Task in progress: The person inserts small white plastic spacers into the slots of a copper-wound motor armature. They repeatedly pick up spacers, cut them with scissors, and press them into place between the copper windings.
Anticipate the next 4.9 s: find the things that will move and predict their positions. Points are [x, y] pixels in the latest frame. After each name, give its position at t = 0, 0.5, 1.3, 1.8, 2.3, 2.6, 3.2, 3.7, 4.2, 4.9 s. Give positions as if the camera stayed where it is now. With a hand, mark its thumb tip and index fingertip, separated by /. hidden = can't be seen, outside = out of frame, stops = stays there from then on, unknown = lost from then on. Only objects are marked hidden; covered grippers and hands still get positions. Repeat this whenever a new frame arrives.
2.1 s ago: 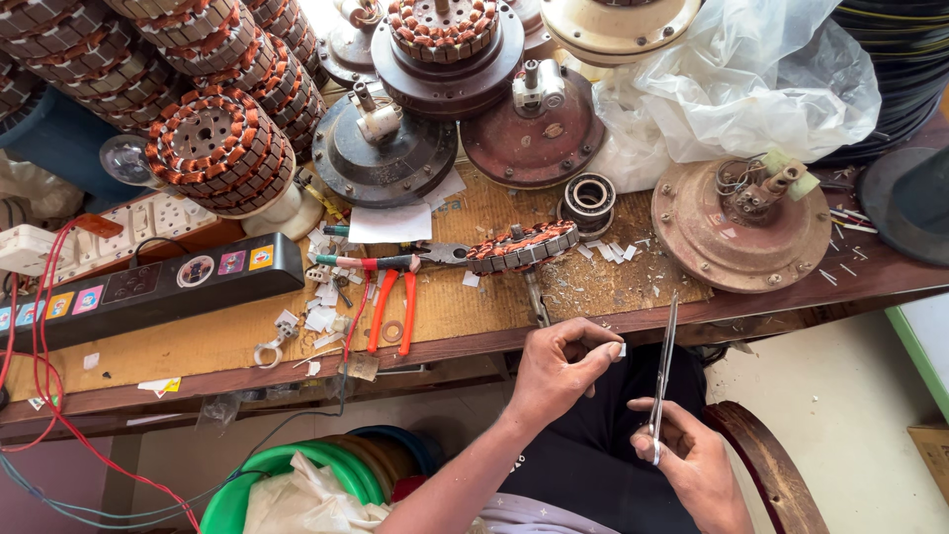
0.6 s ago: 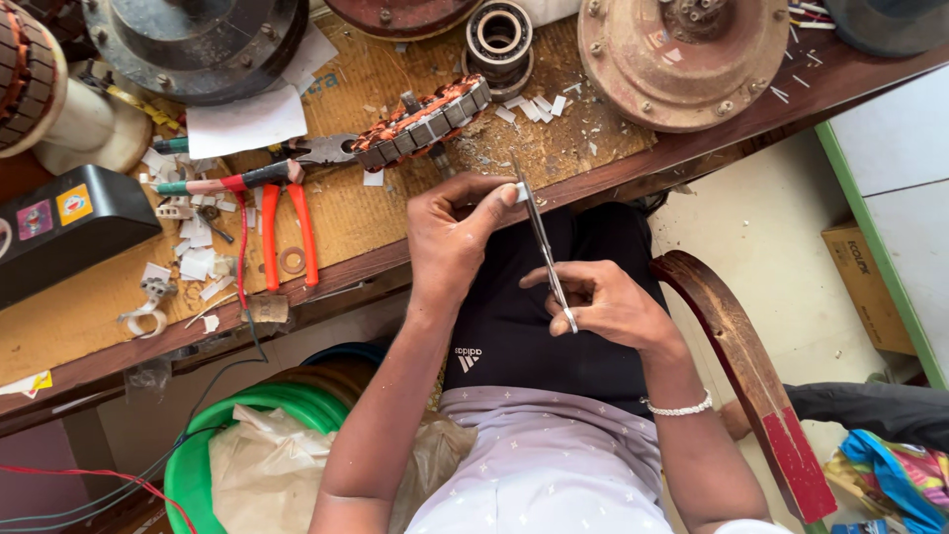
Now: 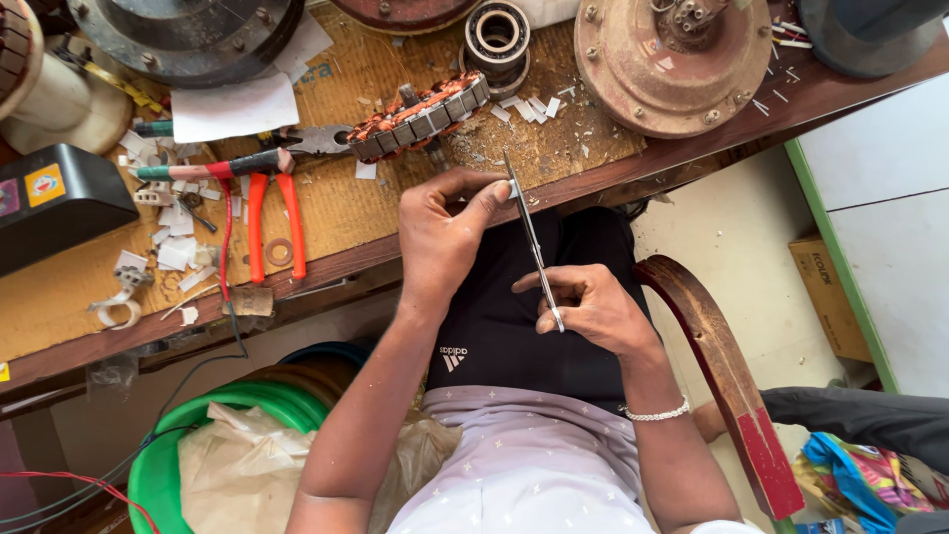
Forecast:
steel scissors: [534, 245] [627, 195] [588, 130] stops
small white plastic spacer: [512, 188] [488, 198] [522, 233] [555, 231] [569, 258] [555, 282] [547, 280] [588, 246] [533, 184] [452, 150]
left hand: [503, 189]/[505, 180] [494, 205]/[494, 183] [507, 236]/[511, 221] [539, 237]/[539, 212] [547, 264]/[549, 232] [554, 295]/[556, 266] [547, 310]/[557, 275] [414, 181]/[377, 98] [448, 159]/[431, 104] [438, 157]/[440, 92]
right hand: [536, 328]/[524, 293] [626, 264]/[643, 212] [530, 241]/[529, 218] [557, 241]/[571, 218] [570, 262]/[597, 247] [574, 278]/[602, 176] [545, 274]/[556, 262] [600, 248]/[594, 223] [533, 180]/[548, 176] [461, 145]/[453, 144]

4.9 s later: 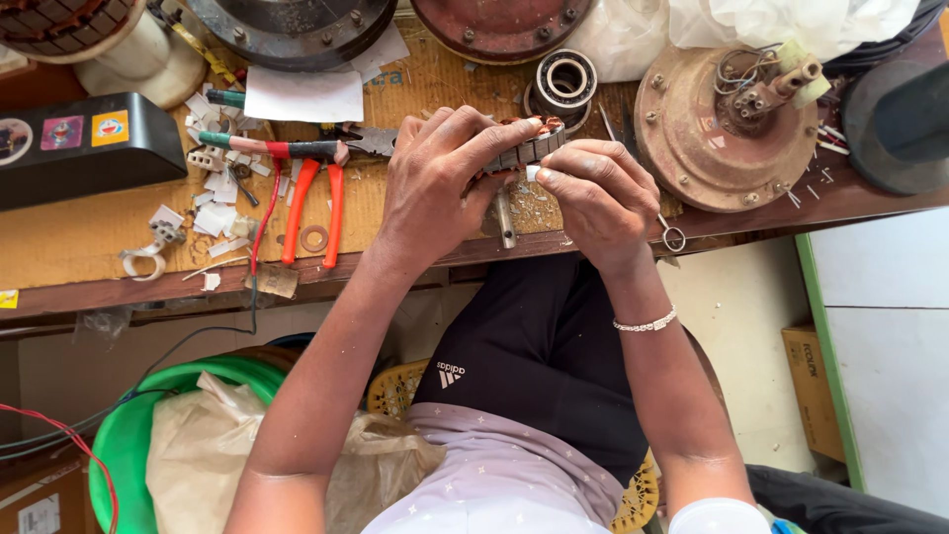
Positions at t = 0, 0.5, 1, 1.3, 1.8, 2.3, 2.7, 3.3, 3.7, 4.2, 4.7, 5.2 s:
small white plastic spacer: [532, 174] [521, 175] [518, 173] [518, 172] [521, 171] [506, 178] [511, 180] stops
left hand: [513, 176]/[539, 119] [510, 189]/[514, 105] [505, 177]/[511, 122] [508, 181]/[513, 120] [512, 185]/[514, 121] [499, 192]/[505, 134] [514, 194]/[487, 119] [512, 174]/[486, 130] [518, 181]/[507, 134] [498, 190]/[504, 141] [509, 201]/[502, 121] [508, 184]/[500, 130]
right hand: [540, 170]/[538, 168] [526, 177]/[533, 171] [526, 178]/[526, 171] [522, 171]/[521, 168] [532, 176]/[529, 168] [514, 181]/[514, 170] [517, 189]/[522, 128] [515, 177]/[523, 121] [529, 177]/[528, 118] [529, 189]/[513, 122] [523, 196]/[530, 131] [518, 185]/[526, 127]

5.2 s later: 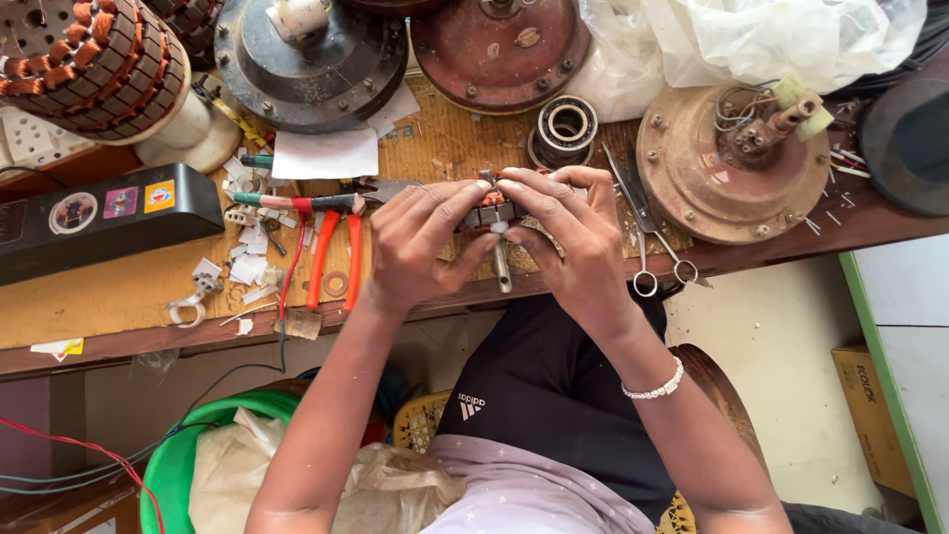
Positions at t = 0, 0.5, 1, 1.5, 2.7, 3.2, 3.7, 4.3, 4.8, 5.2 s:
left hand: [494, 230]/[482, 183] [499, 229]/[485, 183] [498, 232]/[485, 191] [504, 233]/[483, 190] [490, 234]/[487, 188] [479, 242]/[477, 187] [493, 247]/[467, 190] [496, 234]/[476, 195] [498, 230]/[481, 188] [502, 227]/[485, 186]

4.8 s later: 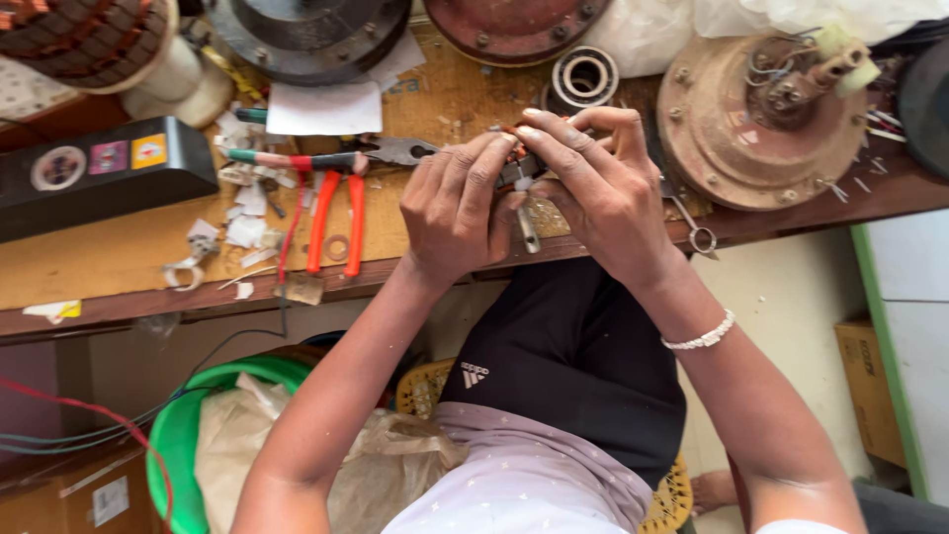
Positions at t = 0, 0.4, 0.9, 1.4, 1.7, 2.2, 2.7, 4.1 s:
small white plastic spacer: [523, 182] [530, 178] [530, 177] [529, 177] [539, 178] [546, 163] [574, 197] [560, 330]
copper-wound armature with shaft: [512, 163] [528, 160] [529, 153] [535, 157] [546, 147] [554, 129] [552, 139] [548, 155]
left hand: [524, 179]/[508, 133] [529, 176]/[512, 131] [532, 174]/[512, 131] [532, 171]/[512, 130] [535, 183]/[524, 124] [513, 175]/[531, 110] [518, 172]/[533, 103] [552, 324]/[554, 314]
right hand: [524, 185]/[527, 124] [531, 181]/[535, 122] [531, 182]/[537, 118] [532, 181]/[534, 119] [587, 178]/[597, 140] [547, 168]/[546, 172] [582, 204]/[578, 204] [564, 329]/[555, 318]

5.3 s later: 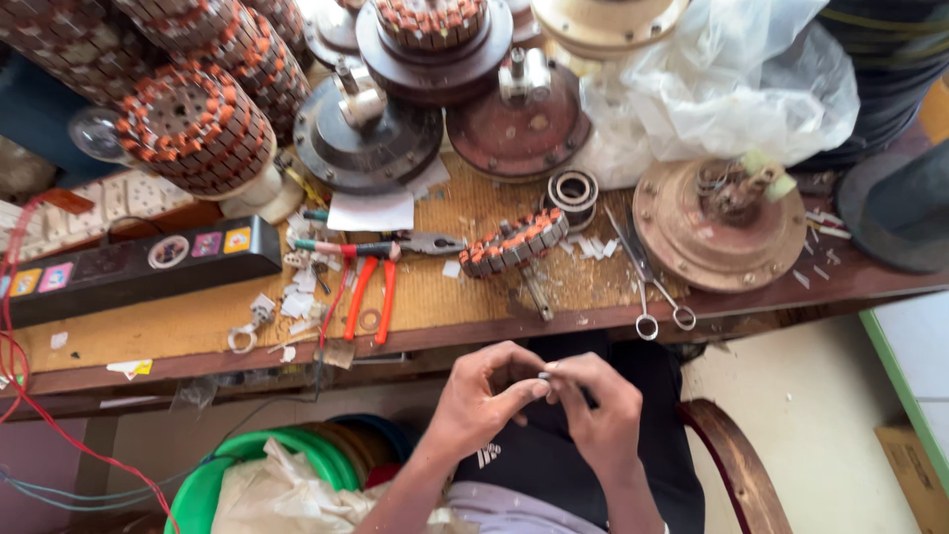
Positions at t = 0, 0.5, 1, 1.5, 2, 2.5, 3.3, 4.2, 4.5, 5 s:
small white plastic spacer: [543, 377] [563, 402] [565, 409] [616, 375] [555, 270] [546, 270] [552, 244] [535, 250] [542, 255] [552, 262]
copper-wound armature with shaft: [515, 243] [515, 243] [515, 243] [536, 238] [520, 242] [522, 232] [518, 238] [512, 245] [511, 249] [521, 250]
left hand: [543, 388]/[541, 376] [556, 414]/[561, 386] [561, 409]/[555, 399] [547, 258]/[545, 192] [532, 266]/[505, 166] [540, 256]/[537, 204] [539, 265]/[542, 221] [533, 270]/[532, 213] [529, 265]/[535, 237] [542, 271]/[539, 239]
right hand: [554, 380]/[557, 371] [574, 400]/[574, 398] [575, 406]/[572, 404] [629, 373]/[623, 363] [561, 268]/[567, 266] [546, 268]/[558, 261] [557, 247]/[565, 238] [550, 260]/[545, 241] [552, 260]/[551, 244] [564, 266]/[560, 252]

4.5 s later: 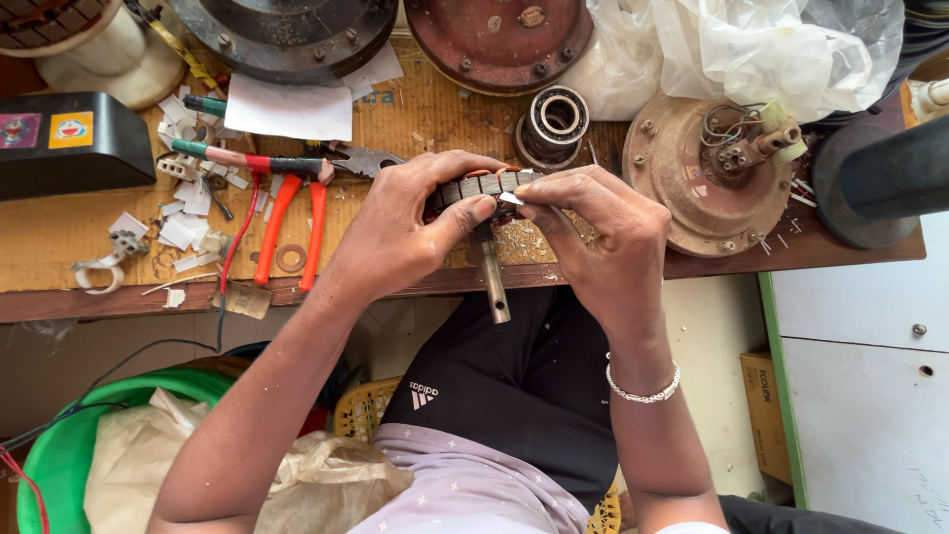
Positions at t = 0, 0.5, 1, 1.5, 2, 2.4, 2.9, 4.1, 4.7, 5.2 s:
steel scissors: [607, 172] [607, 172] [607, 172] [607, 172] [607, 172] [607, 172] [607, 172] [607, 172] [607, 172] [648, 201]
small white plastic spacer: [510, 197] [520, 206] [514, 205] [520, 237] [516, 249] [514, 260] [512, 268] [523, 285] [490, 196] [485, 191]
copper-wound armature with shaft: [477, 191] [490, 195] [492, 192] [498, 218] [497, 233] [495, 242] [498, 243] [496, 251] [482, 174] [473, 173]
left hand: [488, 206]/[498, 167] [504, 214]/[504, 171] [502, 216]/[501, 170] [503, 248]/[511, 195] [518, 254]/[496, 207] [517, 255]/[490, 222] [520, 269]/[492, 233] [516, 302]/[504, 254] [492, 218]/[472, 161] [468, 209]/[440, 152]
right hand: [522, 204]/[525, 185] [533, 212]/[535, 196] [514, 213]/[520, 200] [514, 245]/[544, 189] [513, 259]/[526, 203] [511, 265]/[524, 213] [509, 275]/[524, 227] [513, 254]/[520, 227] [515, 205]/[546, 121] [621, 237]/[622, 227]

